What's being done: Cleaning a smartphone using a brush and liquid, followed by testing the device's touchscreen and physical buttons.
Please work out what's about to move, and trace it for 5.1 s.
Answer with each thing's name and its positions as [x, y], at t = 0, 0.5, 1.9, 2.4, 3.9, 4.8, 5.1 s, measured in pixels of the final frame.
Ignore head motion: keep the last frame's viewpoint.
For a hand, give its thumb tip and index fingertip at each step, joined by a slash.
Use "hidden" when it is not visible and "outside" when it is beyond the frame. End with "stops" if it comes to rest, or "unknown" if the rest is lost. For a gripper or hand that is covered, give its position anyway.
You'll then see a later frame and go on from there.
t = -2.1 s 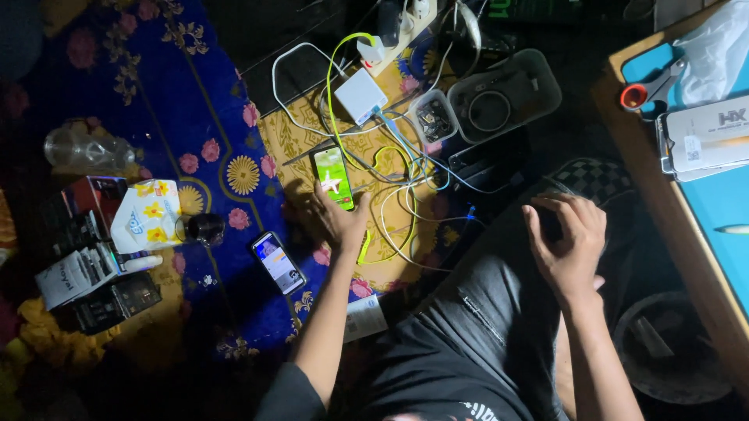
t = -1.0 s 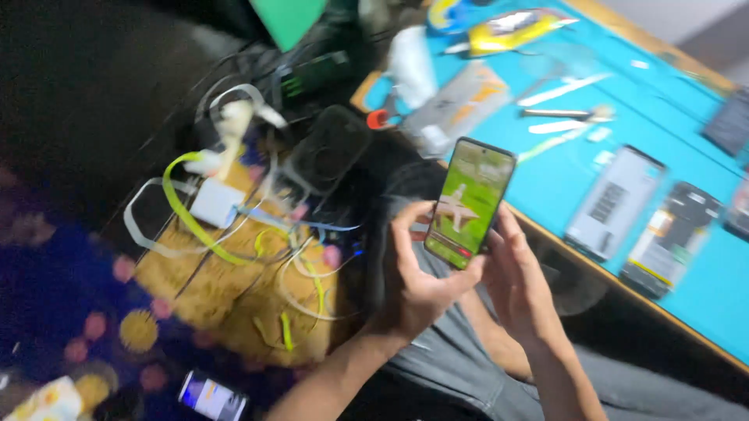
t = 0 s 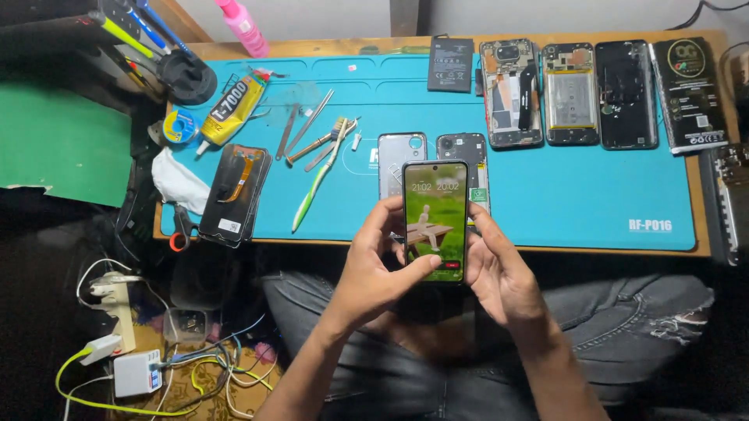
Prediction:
black smartphone: [435, 222] [418, 236] [431, 230] [429, 233] [428, 235] [419, 231] [408, 233]
left hand: [437, 260]/[420, 202] [394, 212]/[400, 235] [431, 260]/[407, 205] [424, 254]/[392, 196] [402, 228]/[411, 205] [412, 258]/[397, 204] [398, 258]/[386, 204]
right hand: [488, 228]/[449, 193] [478, 237]/[437, 209] [459, 248]/[448, 207] [459, 251]/[447, 210] [459, 253]/[446, 211] [448, 262]/[438, 208] [442, 263]/[428, 210]

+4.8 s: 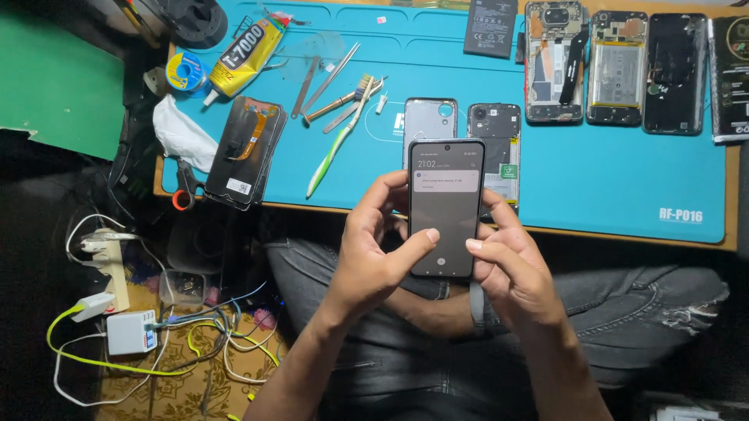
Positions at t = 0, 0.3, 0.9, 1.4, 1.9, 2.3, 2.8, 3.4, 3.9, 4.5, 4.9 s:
black smartphone: [446, 208] [433, 210] [421, 210] [424, 212] [428, 216] [432, 214] [436, 213] [443, 213] stops
left hand: [438, 236]/[425, 176] [423, 236]/[412, 176] [407, 236]/[399, 178] [405, 232]/[397, 178] [407, 232]/[400, 175] [416, 240]/[407, 177] [420, 245]/[415, 188] [423, 249]/[419, 196] [424, 252]/[420, 198] [417, 242]/[404, 187] [419, 245]/[411, 191]
right hand: [476, 243]/[466, 185] [467, 244]/[455, 185] [456, 242]/[442, 186] [459, 243]/[445, 188] [462, 244]/[451, 192] [464, 245]/[454, 192] [466, 246]/[457, 192] [471, 245]/[466, 192] [462, 247]/[464, 185] [456, 251]/[466, 184] [480, 231]/[467, 189]

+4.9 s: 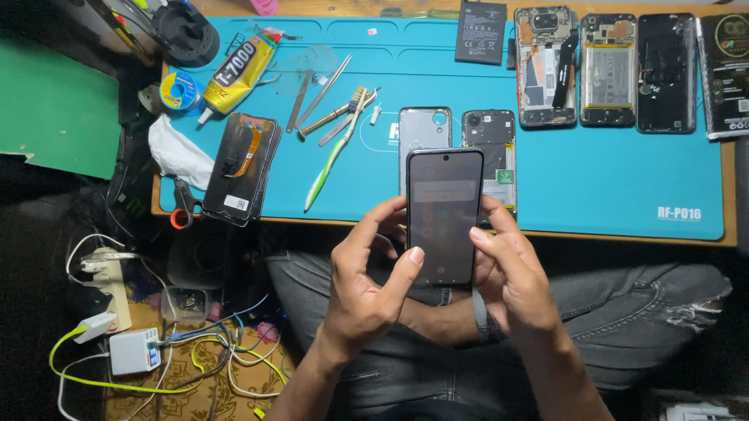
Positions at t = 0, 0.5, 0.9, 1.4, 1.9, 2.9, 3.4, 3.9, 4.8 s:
black smartphone: [444, 218] [439, 211] [435, 211] [431, 214] [428, 216] [434, 222] [437, 227] [433, 227] [422, 230]
left hand: [418, 251]/[408, 198] [415, 251]/[415, 201] [407, 251]/[412, 202] [407, 251]/[411, 206] [416, 252]/[403, 204] [415, 253]/[410, 210] [414, 254]/[412, 214] [409, 255]/[407, 216] [398, 257]/[395, 219]
right hand: [478, 235]/[464, 193] [457, 266]/[459, 190] [444, 286]/[457, 188] [450, 281]/[455, 189] [461, 264]/[453, 196] [486, 227]/[443, 198] [488, 213]/[430, 210] [479, 212]/[422, 211] [463, 210]/[413, 211]

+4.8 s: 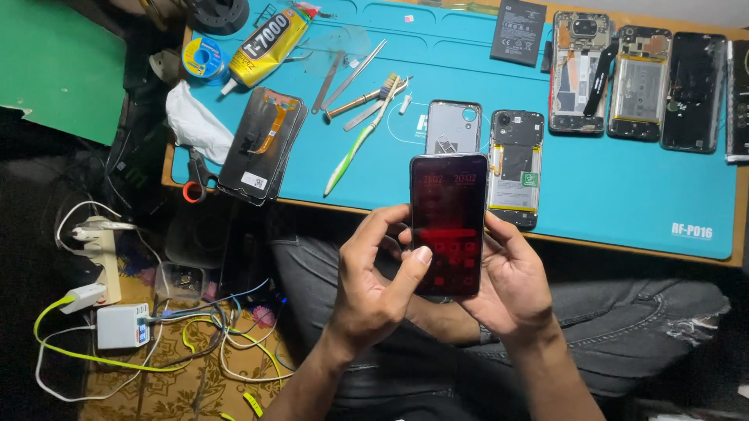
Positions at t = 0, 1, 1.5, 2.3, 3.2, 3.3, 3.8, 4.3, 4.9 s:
black smartphone: [448, 226] [351, 228] [401, 222] [438, 227] [405, 226] [386, 225] [258, 268] [220, 316] [216, 295]
neon yellow charging cable: [176, 370] [176, 370] [176, 370] [176, 370] [176, 370] [176, 370] [176, 370] [176, 370] [225, 343]
left hand: [425, 252]/[423, 213] [373, 269]/[307, 215] [385, 267]/[359, 209] [424, 274]/[418, 209] [402, 271]/[376, 205] [396, 269]/[349, 206] [279, 297]/[241, 270] [208, 332]/[205, 327] [263, 397]/[255, 402]
right hand: [489, 210]/[439, 206] [390, 227]/[358, 218] [448, 210]/[408, 205] [483, 223]/[440, 210] [452, 220]/[416, 215] [428, 223]/[391, 212] [286, 271]/[272, 254] [216, 300]/[207, 295] [208, 272]/[205, 280]

